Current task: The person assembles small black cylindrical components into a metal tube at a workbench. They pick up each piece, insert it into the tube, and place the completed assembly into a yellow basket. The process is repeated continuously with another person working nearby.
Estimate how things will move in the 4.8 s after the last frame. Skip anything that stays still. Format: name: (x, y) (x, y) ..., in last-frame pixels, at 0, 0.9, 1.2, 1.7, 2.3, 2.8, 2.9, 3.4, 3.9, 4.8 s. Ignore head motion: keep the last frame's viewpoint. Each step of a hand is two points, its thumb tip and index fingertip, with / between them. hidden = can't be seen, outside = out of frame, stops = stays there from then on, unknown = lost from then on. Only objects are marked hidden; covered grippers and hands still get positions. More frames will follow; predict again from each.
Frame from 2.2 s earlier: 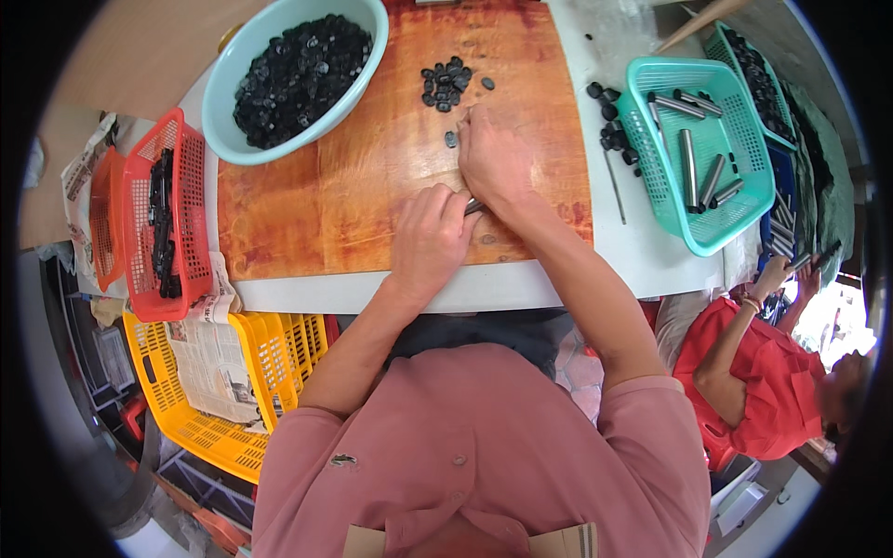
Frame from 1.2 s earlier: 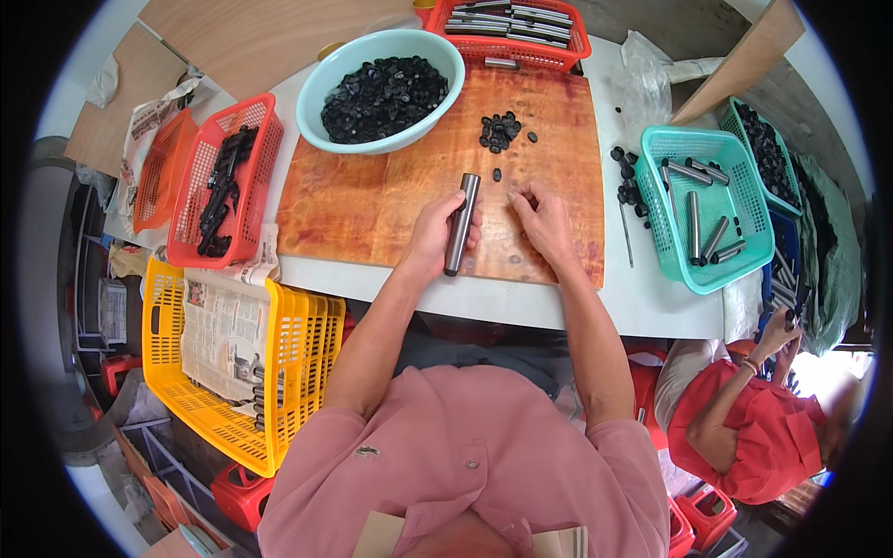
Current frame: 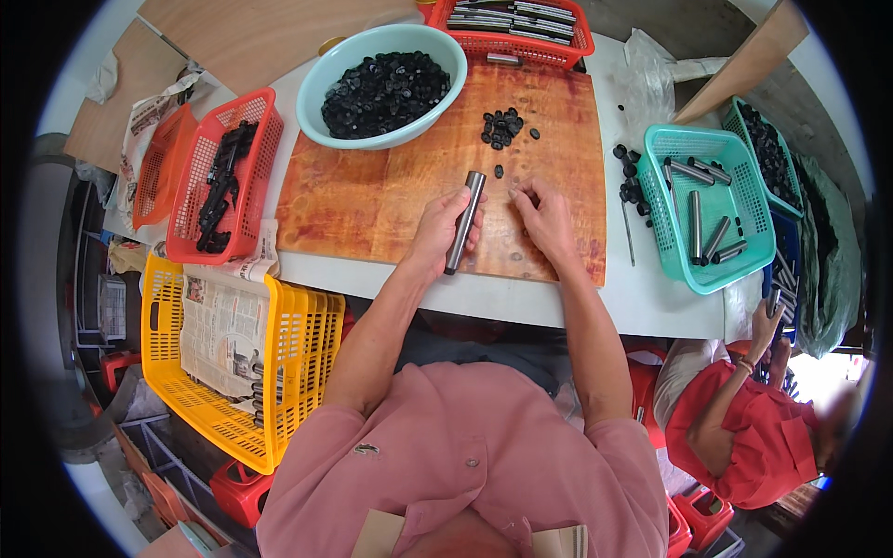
metal tube with black end: (465, 222) (473, 223) (470, 228) (464, 226) (495, 210) (476, 199) (479, 200) (483, 203) (483, 208) (479, 214)
black oval button: (534, 134) (534, 134) (534, 134) (534, 134) (534, 134) (534, 134) (534, 134) (542, 144) (545, 171) (483, 194)
black oval button: hidden (481, 205) (487, 202) (497, 199) (509, 195) (519, 174) stops
left hand: (466, 188)/(484, 201) (485, 208)/(491, 210) (475, 199)/(490, 208) (466, 194)/(483, 203) (509, 208)/(504, 178) (480, 189)/(477, 172) (484, 190)/(480, 173) (484, 194)/(491, 178) (479, 195)/(493, 177) (479, 186)/(494, 183)
right hand: (514, 194)/(520, 196) (514, 194)/(520, 196) (514, 194)/(520, 196) (513, 194)/(519, 196) (515, 192)/(514, 194) (510, 176)/(518, 169) (522, 162)/(528, 154) (543, 151)/(542, 140) (550, 178)/(550, 164) (488, 202)/(489, 185)

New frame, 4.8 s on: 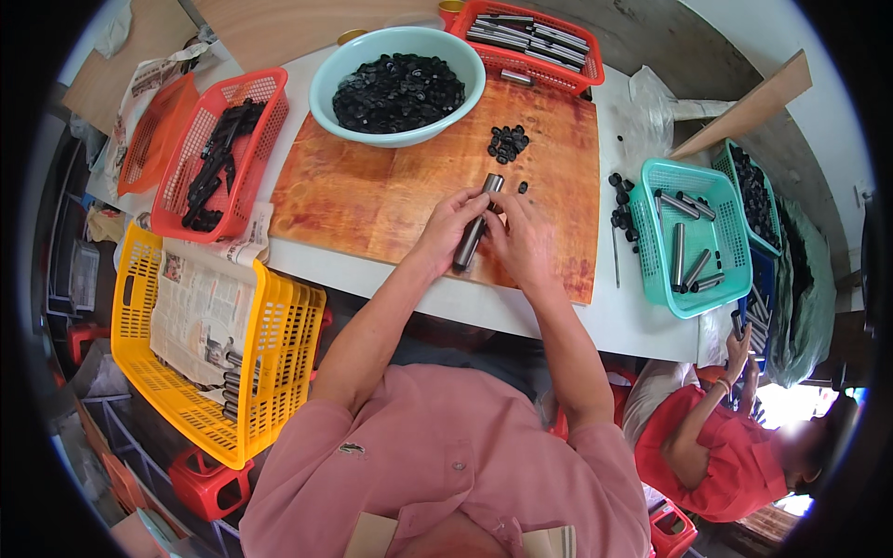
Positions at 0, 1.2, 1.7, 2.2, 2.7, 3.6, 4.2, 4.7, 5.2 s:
metal tube with black end: (477, 223) (482, 231) (500, 223) (492, 232) (498, 232) (499, 233) (496, 234) (337, 285) (216, 339)
left hand: (481, 196)/(495, 195) (493, 206)/(498, 214) (496, 235)/(505, 211) (498, 242)/(508, 223) (500, 241)/(501, 224) (501, 246)/(496, 232) (498, 251)/(496, 237) (359, 275)/(337, 227) (213, 325)/(210, 318)
right hand: (489, 213)/(493, 196) (519, 219)/(520, 215) (524, 211)/(524, 205) (521, 222)/(521, 214) (512, 205)/(516, 207) (499, 186)/(508, 199) (500, 189)/(508, 199) (535, 166)/(533, 184) (527, 167)/(534, 185)

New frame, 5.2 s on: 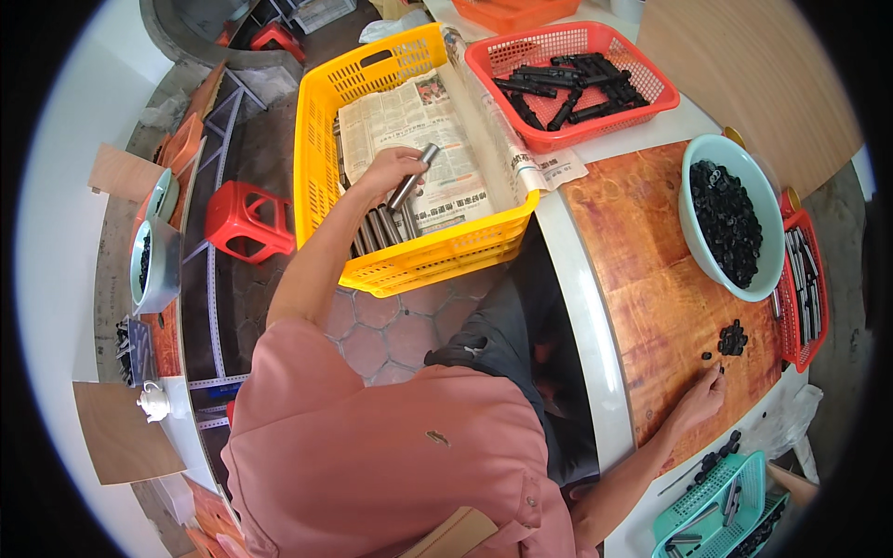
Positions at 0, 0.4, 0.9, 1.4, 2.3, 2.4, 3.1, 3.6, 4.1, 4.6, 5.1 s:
metal tube with black end: (412, 177) (422, 212) (418, 205) hidden hidden hidden hidden hidden hidden hidden hidden
metal tube with black end: (715, 487) (715, 487) (715, 487) (715, 487) (715, 487) (715, 487) (705, 482) (695, 457) (667, 369) stops
left hand: (424, 168)/(424, 159) (423, 225)/(436, 227) (426, 245)/(431, 240) (421, 246)/(430, 240) (440, 219)/(444, 221) (437, 221)/(442, 223) (560, 221)/(587, 233) (665, 411)/(686, 398) (683, 367)/(683, 370) (680, 375)/(691, 365) (680, 372)/(692, 364)
right hand: (718, 364)/(705, 376) (720, 364)/(707, 377) (718, 364)/(709, 375) (710, 366)/(704, 369) (704, 358)/(699, 361) (707, 371)/(704, 371) (697, 496)/(698, 498) (680, 474)/(687, 470) (708, 385)/(719, 380) (713, 373)/(719, 369) (705, 378)/(716, 370)

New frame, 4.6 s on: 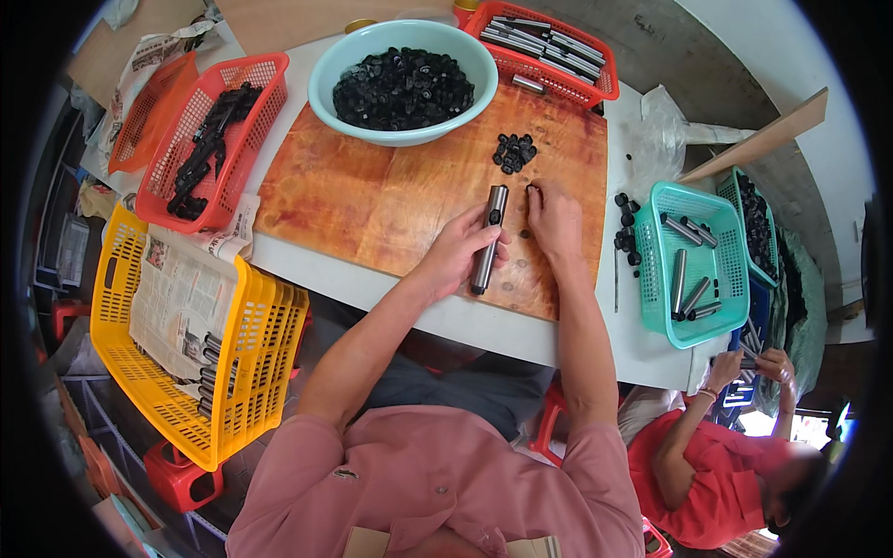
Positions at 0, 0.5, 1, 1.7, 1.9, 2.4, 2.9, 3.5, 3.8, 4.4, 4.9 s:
metal tube with black end: (488, 240) (487, 240) (490, 237) (490, 238) (484, 238) (473, 247) (476, 254) (480, 259) (485, 254) (477, 254) (479, 252)
black oval button: (530, 188) (529, 192) (530, 194) (499, 219) (492, 223) hidden hidden hidden hidden hidden hidden
left hand: (496, 230)/(502, 210) (491, 230)/(500, 209) (490, 223)/(501, 203) (485, 214)/(499, 200) (482, 211)/(497, 205) (470, 209)/(494, 218) (477, 212)/(497, 223) (488, 224)/(503, 229) (489, 227)/(488, 221) (486, 221)/(498, 222) (485, 222)/(477, 223)
right hand: (534, 190)/(536, 181) (533, 201)/(536, 185) (530, 208)/(535, 193) (505, 229)/(507, 213) (495, 231)/(496, 214) (502, 213)/(503, 199) (500, 210)/(499, 203) (499, 214)/(497, 195) stops

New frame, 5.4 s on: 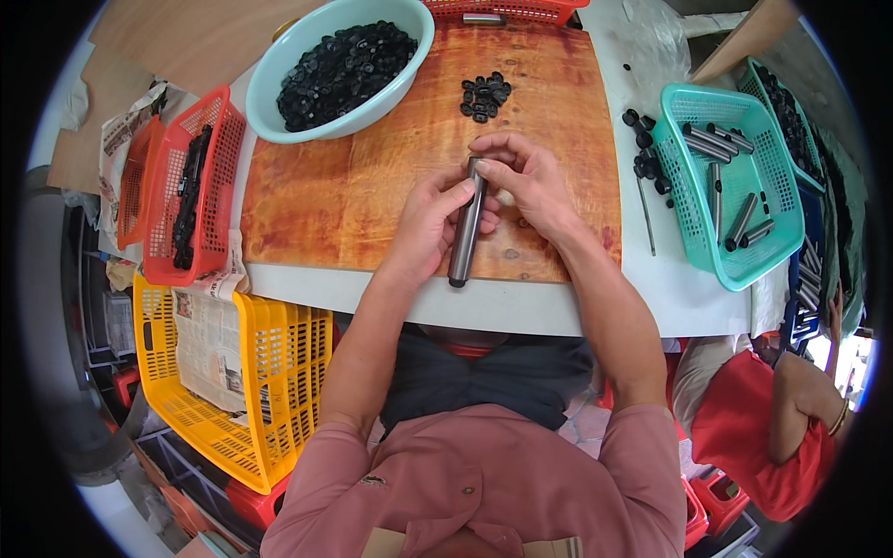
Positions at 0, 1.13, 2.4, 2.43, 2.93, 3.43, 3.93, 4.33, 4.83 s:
left hand: (468, 177)/(477, 182) (468, 181)/(459, 186) (471, 193)/(487, 191) (473, 192)/(487, 190) (478, 192)/(489, 183) (469, 179)/(484, 193) (464, 178)/(491, 191) stops

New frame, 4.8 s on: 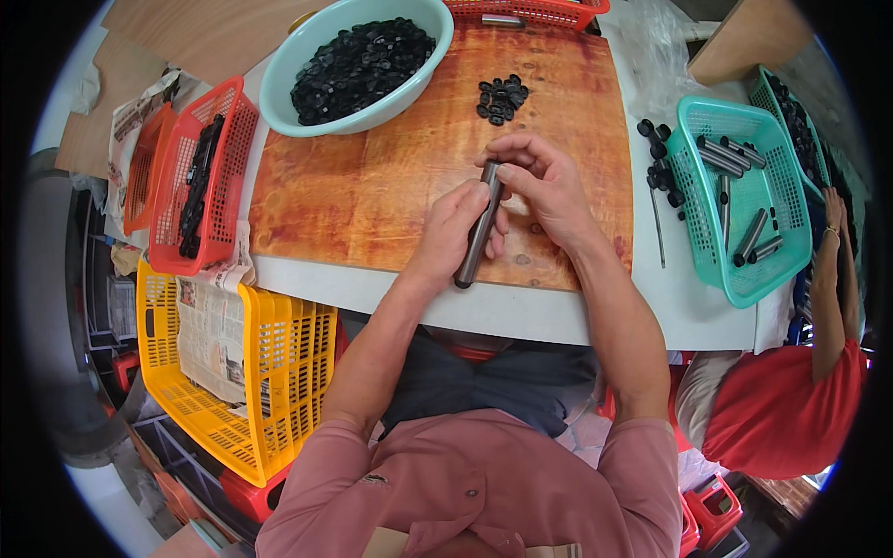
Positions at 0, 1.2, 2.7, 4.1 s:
metal tube with black end: (479, 225) (475, 189) (475, 198) (470, 207)
left hand: (481, 182)/(505, 197) (496, 194)/(470, 144) (485, 182)/(477, 153) (464, 160)/(490, 187)
right hand: (500, 167)/(491, 146) (491, 178)/(498, 163) (489, 177)/(497, 170) (483, 185)/(491, 179)

